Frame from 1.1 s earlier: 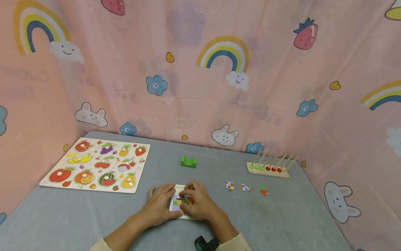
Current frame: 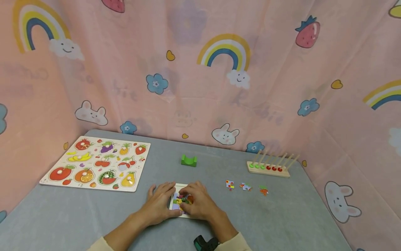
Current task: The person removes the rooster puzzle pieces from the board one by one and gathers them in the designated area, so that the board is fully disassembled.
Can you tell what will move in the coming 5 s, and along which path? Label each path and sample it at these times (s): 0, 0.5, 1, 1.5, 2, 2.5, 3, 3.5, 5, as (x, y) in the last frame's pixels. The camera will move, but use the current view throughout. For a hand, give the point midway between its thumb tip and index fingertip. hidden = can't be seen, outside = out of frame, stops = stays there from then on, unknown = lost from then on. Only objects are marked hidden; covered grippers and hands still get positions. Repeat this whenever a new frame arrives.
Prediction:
blue, green and purple jigsaw piece: (179, 198) (181, 197) (200, 187) (221, 187) (235, 191) (233, 197) (231, 200) stops
right hand: (186, 199) (189, 193) (207, 186) (228, 186) (242, 190) (240, 195) (237, 198) (243, 191) (199, 186)

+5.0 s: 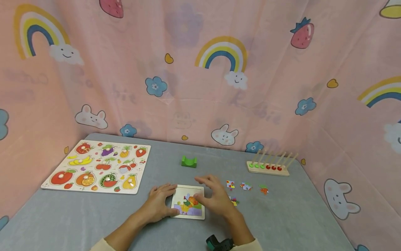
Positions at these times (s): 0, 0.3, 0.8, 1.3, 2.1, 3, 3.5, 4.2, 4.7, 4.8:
green, orange and blue jigsaw piece: (189, 200) (189, 200) (188, 200) (188, 200) (188, 197) (208, 190) (224, 191) (245, 193) (250, 198) (250, 198)
right hand: (200, 186) (195, 191) (193, 198) (197, 196) (195, 195) (215, 189) (232, 190) (252, 192) (258, 196) (259, 197)

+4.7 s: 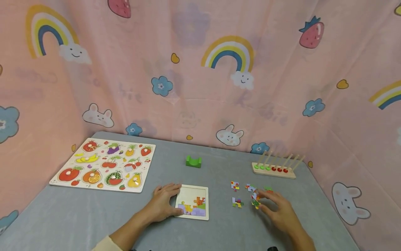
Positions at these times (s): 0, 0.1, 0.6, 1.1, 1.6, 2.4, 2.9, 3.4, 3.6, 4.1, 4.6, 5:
right hand: (263, 198) (264, 199) (263, 201) (265, 196) (256, 188) (225, 185) (211, 187) (205, 194) (204, 196) (203, 201) stops

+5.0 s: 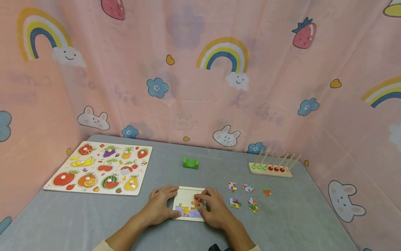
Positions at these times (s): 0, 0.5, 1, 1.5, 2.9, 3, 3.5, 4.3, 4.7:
orange and green jigsaw piece: (197, 203) (197, 199) (207, 191) (222, 189) (263, 196) (265, 197) (268, 201) (269, 206) (270, 208)
right hand: (202, 201) (204, 196) (214, 190) (230, 188) (269, 194) (271, 194) (275, 198) (276, 200) (279, 192)

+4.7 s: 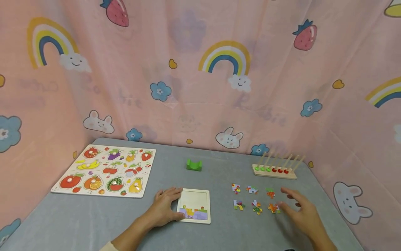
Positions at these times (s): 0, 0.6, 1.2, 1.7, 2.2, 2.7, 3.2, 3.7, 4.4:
right hand: (282, 193) (270, 188) (249, 185) (222, 186) (202, 189) (193, 198) (191, 205) (194, 207) (190, 208)

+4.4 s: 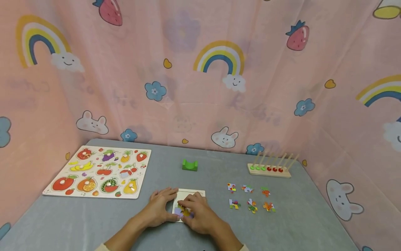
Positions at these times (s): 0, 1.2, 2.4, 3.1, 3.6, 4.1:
lilac and yellow corner jigsaw piece: (180, 211) (204, 206) (232, 215) (236, 221) stops
right hand: (186, 208) (210, 204) (238, 213) (243, 217) (244, 216) (244, 211)

